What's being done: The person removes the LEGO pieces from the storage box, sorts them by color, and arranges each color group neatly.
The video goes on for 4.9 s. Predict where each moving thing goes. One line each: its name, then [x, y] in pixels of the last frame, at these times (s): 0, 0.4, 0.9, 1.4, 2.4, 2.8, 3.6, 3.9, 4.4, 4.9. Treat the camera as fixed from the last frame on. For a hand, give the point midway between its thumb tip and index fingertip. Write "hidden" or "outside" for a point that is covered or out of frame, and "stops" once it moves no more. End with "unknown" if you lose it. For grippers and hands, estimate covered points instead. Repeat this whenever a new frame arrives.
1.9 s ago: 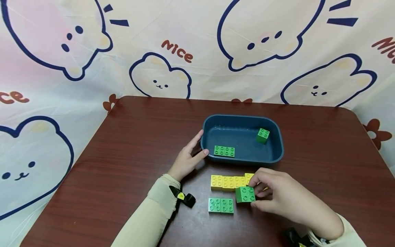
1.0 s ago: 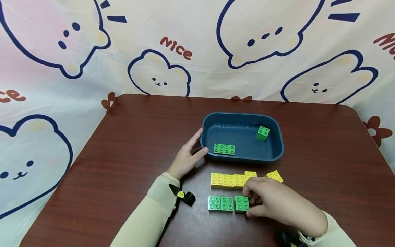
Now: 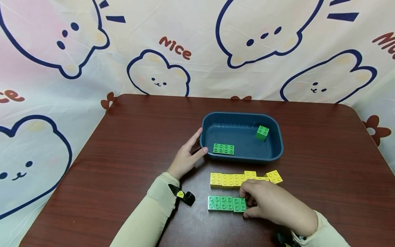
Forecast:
right hand: [239, 210] [239, 209] [237, 208] [235, 197] [240, 164] [241, 161] [236, 142] [232, 140] [227, 146] [225, 149]

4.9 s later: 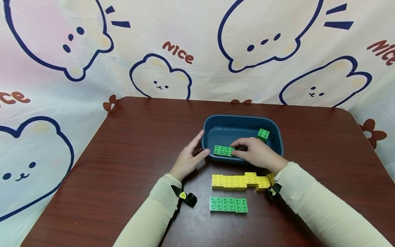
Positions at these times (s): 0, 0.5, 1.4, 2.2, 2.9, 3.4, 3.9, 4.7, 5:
green square LEGO brick: [229, 152] [231, 151] [232, 149] [234, 144] [238, 148] [241, 155] [244, 167] [251, 185] [252, 192]
right hand: [226, 151] [227, 151] [229, 149] [231, 144] [236, 147] [239, 154] [244, 166] [251, 185] [253, 192]

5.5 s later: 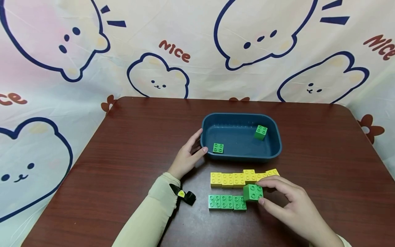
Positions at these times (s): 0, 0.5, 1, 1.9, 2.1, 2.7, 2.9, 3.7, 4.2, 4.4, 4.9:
green square LEGO brick: [253, 193] [256, 196] [255, 200] [253, 202] stops
right hand: [253, 193] [256, 195] [253, 199] [250, 203] [249, 203] [249, 203] [250, 203] [255, 198] [253, 188] [251, 185] [242, 168]

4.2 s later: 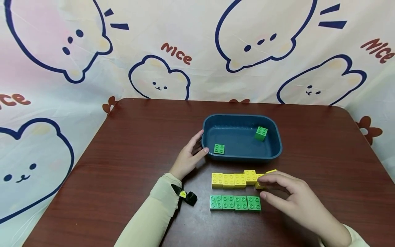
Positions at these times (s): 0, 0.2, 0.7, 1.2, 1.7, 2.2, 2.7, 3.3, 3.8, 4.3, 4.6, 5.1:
right hand: [254, 188] [252, 185] [243, 168] [228, 151] [222, 144] [216, 144] [212, 145] [214, 148] [216, 149] [216, 146] [218, 145] [220, 145]

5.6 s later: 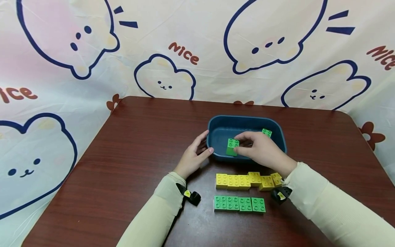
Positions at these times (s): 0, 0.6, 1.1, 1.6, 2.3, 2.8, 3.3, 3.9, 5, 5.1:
green square LEGO brick: [233, 147] [237, 151] [242, 154] [250, 162] [259, 175] [267, 184] [273, 194] [276, 200] [272, 205] [272, 205]
right hand: [230, 145] [234, 148] [239, 153] [247, 160] [256, 174] [266, 184] [273, 193] [275, 198] [269, 206] [268, 206]

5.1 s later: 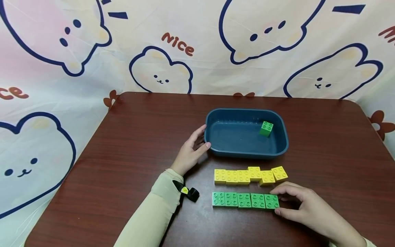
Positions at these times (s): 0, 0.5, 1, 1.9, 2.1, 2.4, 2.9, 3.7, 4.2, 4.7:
right hand: [268, 203] [267, 203] [268, 203] [276, 190] [279, 185] [284, 180] [285, 175] [279, 165] [270, 148] [263, 137]

